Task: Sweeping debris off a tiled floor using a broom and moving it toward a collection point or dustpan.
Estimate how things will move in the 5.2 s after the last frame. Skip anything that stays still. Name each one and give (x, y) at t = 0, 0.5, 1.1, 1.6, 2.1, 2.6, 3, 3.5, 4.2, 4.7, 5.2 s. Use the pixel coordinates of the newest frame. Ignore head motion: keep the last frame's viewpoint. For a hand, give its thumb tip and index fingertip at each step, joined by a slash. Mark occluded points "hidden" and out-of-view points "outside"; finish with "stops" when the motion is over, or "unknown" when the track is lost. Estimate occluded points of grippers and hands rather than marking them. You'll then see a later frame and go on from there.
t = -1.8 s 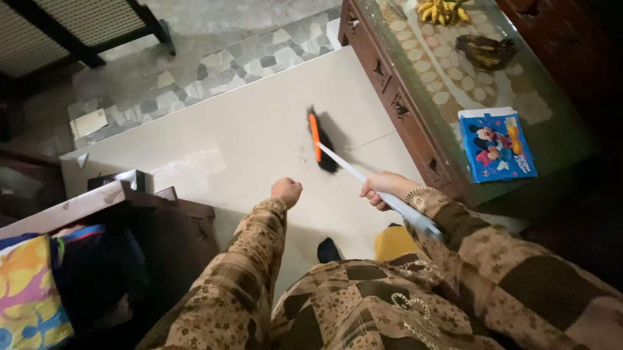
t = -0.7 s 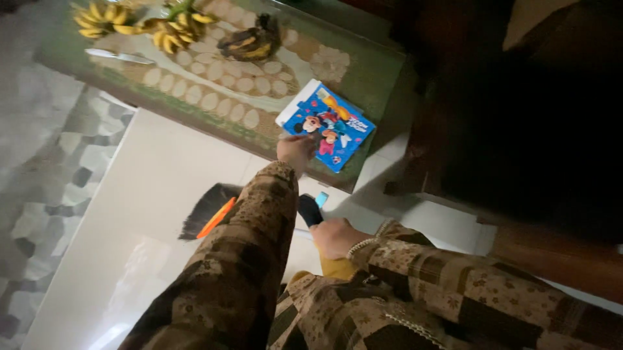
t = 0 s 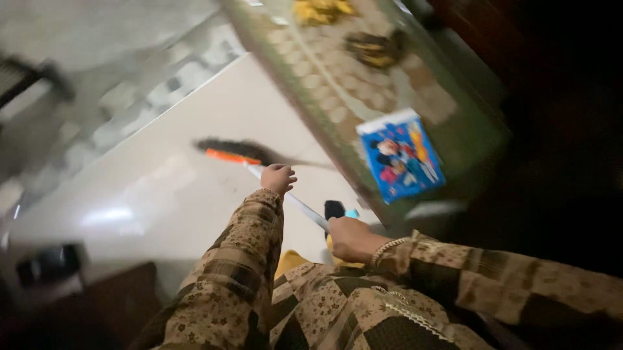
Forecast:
broom with orange head and grey handle: (297, 202) (194, 318) outside (159, 253) (143, 343) outside (57, 153) outside outside (69, 23) (73, 83)
left hand: (289, 168)/(291, 167) (183, 300)/(190, 295) outside outside outside outside (76, 293)/(82, 294) (58, 277)/(65, 278) (2, 240)/(11, 241) outside outside
right hand: (339, 241)/(338, 232) (225, 321)/(225, 316) outside/(233, 345) (190, 267)/(200, 253) (156, 349)/(156, 333) (131, 338)/(137, 335) (63, 145)/(78, 145) outside outside (75, 42)/(86, 41) (72, 107)/(77, 109)

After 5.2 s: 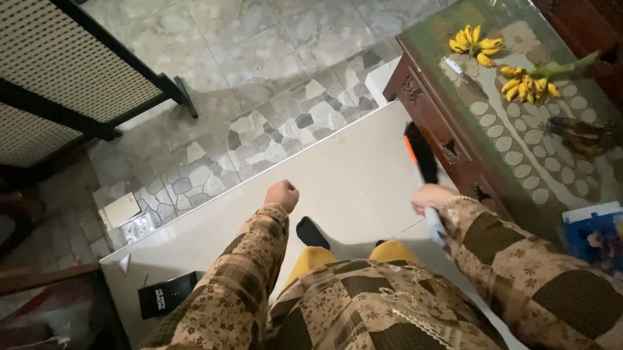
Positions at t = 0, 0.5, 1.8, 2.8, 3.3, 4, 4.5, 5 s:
broom with orange head and grey handle: (425, 185) (356, 155) (321, 156) (306, 130) (359, 47) (342, 4) (323, 52) (266, 2)
left hand: (296, 190)/(294, 190) (285, 183)/(282, 183) (255, 197)/(255, 198) (252, 158)/(248, 156) (239, 90)/(237, 94) (242, 53)/(240, 58) (210, 70)/(208, 74) (179, 90)/(179, 94)
right hand: (420, 208)/(425, 211) (359, 169)/(361, 170) (323, 174)/(327, 174) (313, 148)/(316, 148) (357, 57)/(361, 58) (348, 13)/(354, 17) (332, 66)/(334, 68) (268, 7)/(273, 5)

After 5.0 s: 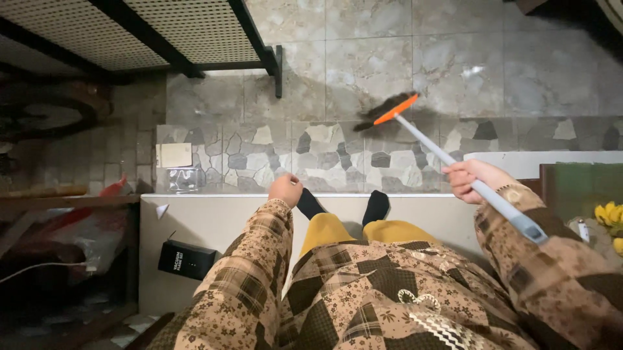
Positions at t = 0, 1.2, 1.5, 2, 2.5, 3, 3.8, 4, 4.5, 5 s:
broom with orange head and grey handle: (448, 160) (265, 157) (227, 170) (254, 179) (307, 148) (158, 165) (243, 177) (312, 158) (334, 156) (439, 184)
left hand: (299, 183)/(296, 182) (215, 197)/(217, 197) (197, 207)/(197, 206) (205, 208)/(205, 208) (241, 169)/(236, 168) (169, 194)/(169, 193) (176, 179)/(178, 177) (209, 173)/(210, 170) (271, 173)/(267, 172) (328, 163)/(323, 162)
right hand: (447, 168)/(455, 171) (258, 175)/(264, 174) (231, 185)/(234, 183) (258, 182)/(261, 182) (304, 162)/(307, 161) (166, 176)/(167, 173) (250, 190)/(253, 192) (313, 173)/(317, 176) (339, 169)/(341, 173) (452, 203)/(456, 206)

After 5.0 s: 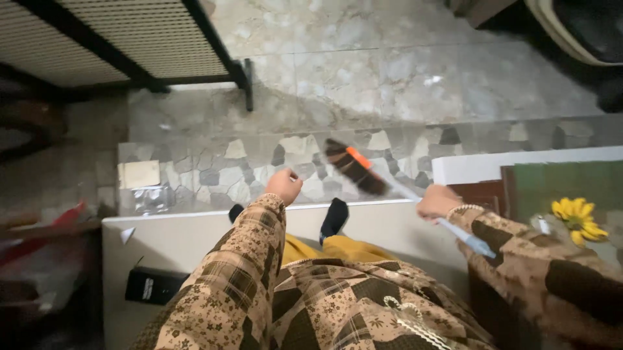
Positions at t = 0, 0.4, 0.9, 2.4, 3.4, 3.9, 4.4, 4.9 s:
broom with orange head and grey handle: (409, 194) (427, 136) (421, 189) (105, 68) (156, 62) (182, 88) (144, 74) (201, 93)
left hand: (300, 180)/(295, 178) (273, 187)/(268, 186) (280, 182)/(274, 179) (135, 148)/(135, 153) (140, 112)/(140, 115) (154, 150)/(153, 152) (153, 131)/(154, 133) (166, 136)/(164, 138)
right hand: (422, 213)/(427, 215) (430, 164)/(435, 166) (411, 199)/(413, 198) (108, 70)/(111, 73) (160, 63)/(163, 59) (188, 88)/(185, 95) (143, 72)/(150, 79) (203, 96)/(209, 94)

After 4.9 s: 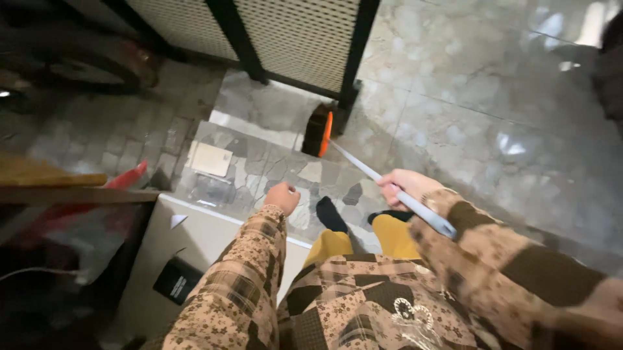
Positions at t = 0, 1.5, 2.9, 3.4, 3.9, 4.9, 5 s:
broom with orange head and grey handle: (376, 177) (521, 160) (546, 86) (572, 155) (601, 76) outside outside
left hand: (298, 194)/(292, 192) (388, 148)/(379, 145) (407, 140)/(395, 139) (426, 130)/(415, 129) (455, 122)/(443, 120) (503, 117)/(492, 115) (517, 115)/(504, 112)
right hand: (377, 181)/(387, 184) (530, 174)/(527, 180) (553, 96)/(556, 100) (579, 169)/(577, 174) (600, 98)/(601, 106) outside outside

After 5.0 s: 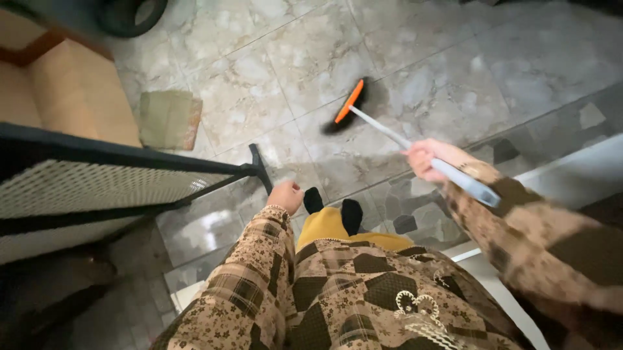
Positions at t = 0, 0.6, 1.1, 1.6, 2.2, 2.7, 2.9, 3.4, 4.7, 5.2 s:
broom with orange head and grey handle: (404, 143) (431, 172) (422, 204) (545, 343) (550, 258) (575, 224) outside outside outside outside
left hand: (303, 191)/(297, 190) (323, 179)/(317, 176) (344, 179)/(339, 175) (440, 230)/(436, 220) (424, 200)/(418, 192) (478, 186)/(471, 178) (510, 157)/(503, 148) (593, 99)/(580, 93) outside outside
right hand: (408, 149)/(406, 152) (424, 194)/(428, 198) (421, 227)/(421, 227) outside (536, 276)/(538, 278) (562, 242)/(556, 245) (622, 217)/(622, 218) outside outside outside

